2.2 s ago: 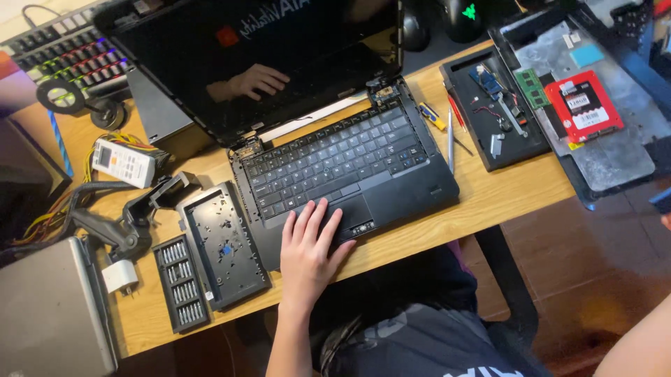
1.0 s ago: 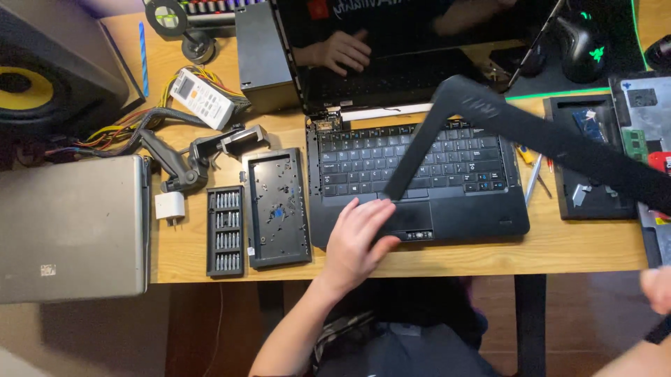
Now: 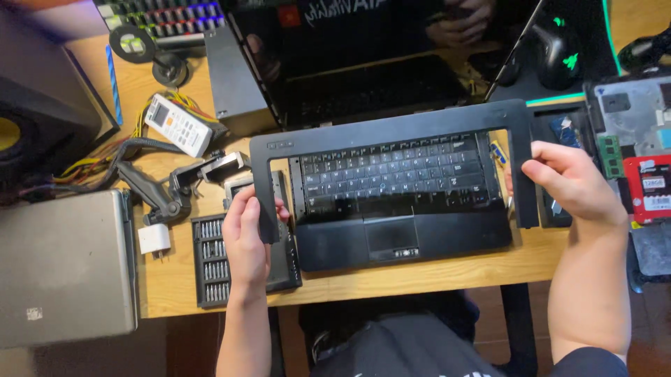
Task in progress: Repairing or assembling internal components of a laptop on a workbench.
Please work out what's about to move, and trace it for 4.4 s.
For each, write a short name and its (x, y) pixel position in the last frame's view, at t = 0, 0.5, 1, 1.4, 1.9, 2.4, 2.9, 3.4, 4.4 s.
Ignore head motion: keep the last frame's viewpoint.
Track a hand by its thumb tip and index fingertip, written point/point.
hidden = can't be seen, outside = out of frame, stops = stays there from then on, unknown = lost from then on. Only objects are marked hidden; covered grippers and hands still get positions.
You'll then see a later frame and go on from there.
black U-shaped keyboard bezel: (390, 130) (378, 125) (396, 131) (386, 135) (388, 141) (404, 154) (403, 151) (388, 151) (383, 150)
left hand: (253, 200)/(268, 189) (249, 199)/(262, 186) (284, 196)/(284, 189) (282, 196)/(281, 187) (287, 199)/(285, 192) (290, 211)/(287, 203) (295, 207)/(291, 198) (297, 207)/(292, 188) (305, 215)/(296, 188)
right hand: (525, 168)/(516, 176) (510, 162)/(499, 166) (508, 157)/(508, 127) (496, 168)/(498, 110) (498, 169)/(500, 117) (537, 183)/(545, 178) (511, 183)/(520, 132) (491, 180)/(488, 137) (488, 178)/(477, 155)

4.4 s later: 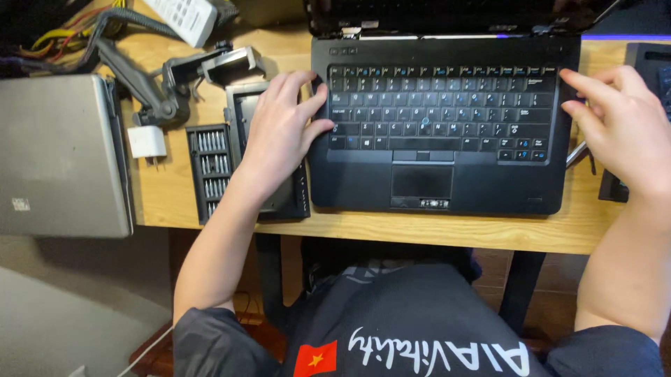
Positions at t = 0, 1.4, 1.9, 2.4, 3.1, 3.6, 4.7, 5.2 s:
yellow-handled screwdriver: (590, 157) outside (621, 132) outside (607, 122) (621, 134) (616, 148) (658, 169)
left hand: (330, 127)/(323, 91) (499, 168)/(515, 130) (506, 157)/(515, 140) (503, 153)/(514, 132) (502, 153)/(519, 129) (501, 157)/(521, 132) (523, 223)/(545, 179) (513, 225)/(543, 178)
right hand: (566, 110)/(565, 77) outside (588, 133)/(593, 123) (620, 116)/(617, 112) (587, 119)/(586, 115) (601, 131)/(602, 130) (594, 141)/(598, 140) (608, 155)/(607, 151)

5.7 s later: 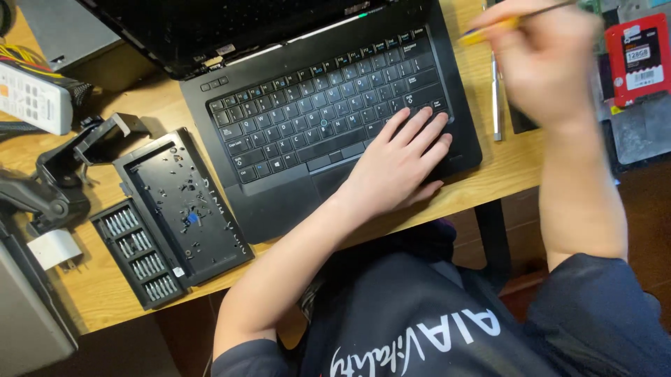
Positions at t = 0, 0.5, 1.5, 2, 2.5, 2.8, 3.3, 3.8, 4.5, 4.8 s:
yellow-handled screwdriver: (514, 21) (431, 26) (284, 36) (191, 69) (183, 75) (188, 114) (191, 151) (183, 118) (182, 51) (182, 67)
left hand: (439, 185)/(445, 136) (436, 185)/(441, 136) (433, 186)/(435, 146) (430, 185)/(441, 143) (389, 185)/(383, 155) (280, 239)/(233, 211) (284, 230)/(238, 205) (287, 229)/(240, 204) (212, 127)/(193, 134) (213, 124)/(193, 127)

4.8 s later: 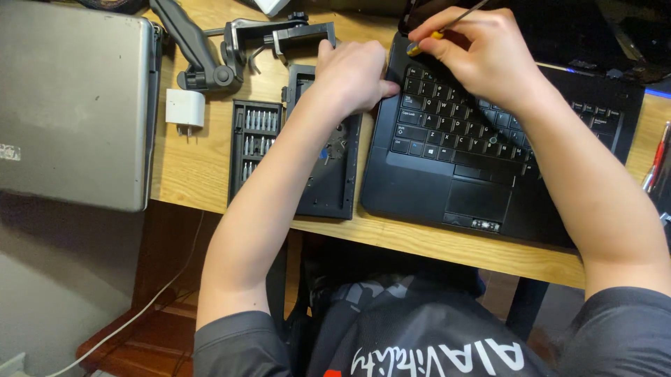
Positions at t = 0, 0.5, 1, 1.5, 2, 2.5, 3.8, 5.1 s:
yellow-handled screwdriver: (440, 32) (418, 42) (392, 94) (418, 66) (515, 169) (518, 187) (485, 43) (454, 90)
left hand: (397, 90)/(375, 82) (403, 113)/(382, 103) (382, 142)/(369, 131) (395, 151)/(382, 113) (402, 62)/(398, 34) (398, 27)/(389, 25) (403, 62)/(394, 27) (412, 79)/(396, 42)
right hand: (429, 41)/(421, 36) (409, 48)/(408, 42) (379, 96)/(377, 88) (405, 78)/(406, 72) (517, 152)/(506, 146) (520, 185)/(511, 175) (475, 45)/(465, 38) (438, 95)/(439, 92)

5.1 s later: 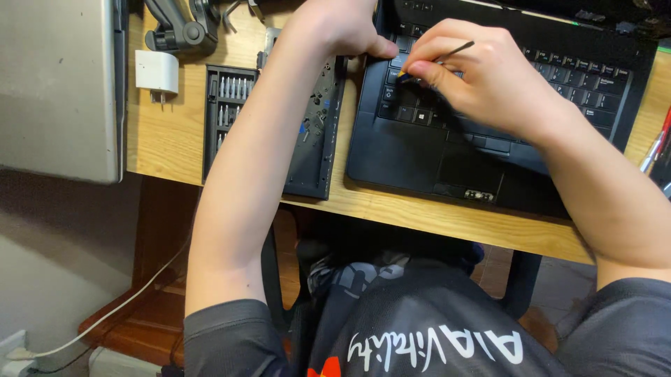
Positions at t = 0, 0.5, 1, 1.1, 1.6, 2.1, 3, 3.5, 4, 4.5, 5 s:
yellow-handled screwdriver: (432, 62) (610, 14) outside outside outside outside outside outside outside outside outside
left hand: (394, 53)/(375, 14) (421, 64)/outside (492, 106)/(516, 36) (493, 103)/(517, 35) (493, 183)/(532, 135) (505, 206)/(543, 169) (506, 207)/(545, 172) (504, 207)/(542, 169) (503, 207)/(541, 169) (502, 207)/(537, 170) (502, 210)/(536, 173)
right hand: (415, 69)/(416, 65) (603, 23)/(596, 18) outside outside outside outside outside outside outside outside outside

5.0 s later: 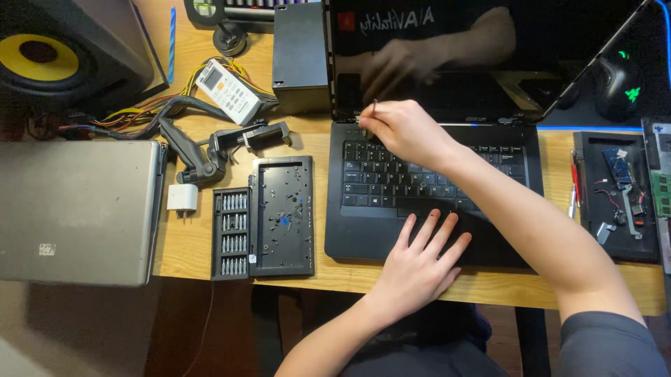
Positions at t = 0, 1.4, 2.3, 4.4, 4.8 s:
yellow-handled screwdriver: (371, 117) (345, 176) (349, 213) hidden (584, 205)
left hand: (457, 273)/(466, 235) (452, 278)/(466, 240) (456, 274)/(464, 244) (446, 271)/(447, 232) (450, 272)/(456, 236)
right hand: (364, 122)/(361, 117) (337, 186)/(333, 181) (349, 234)/(354, 225) (513, 164)/(514, 148) unknown

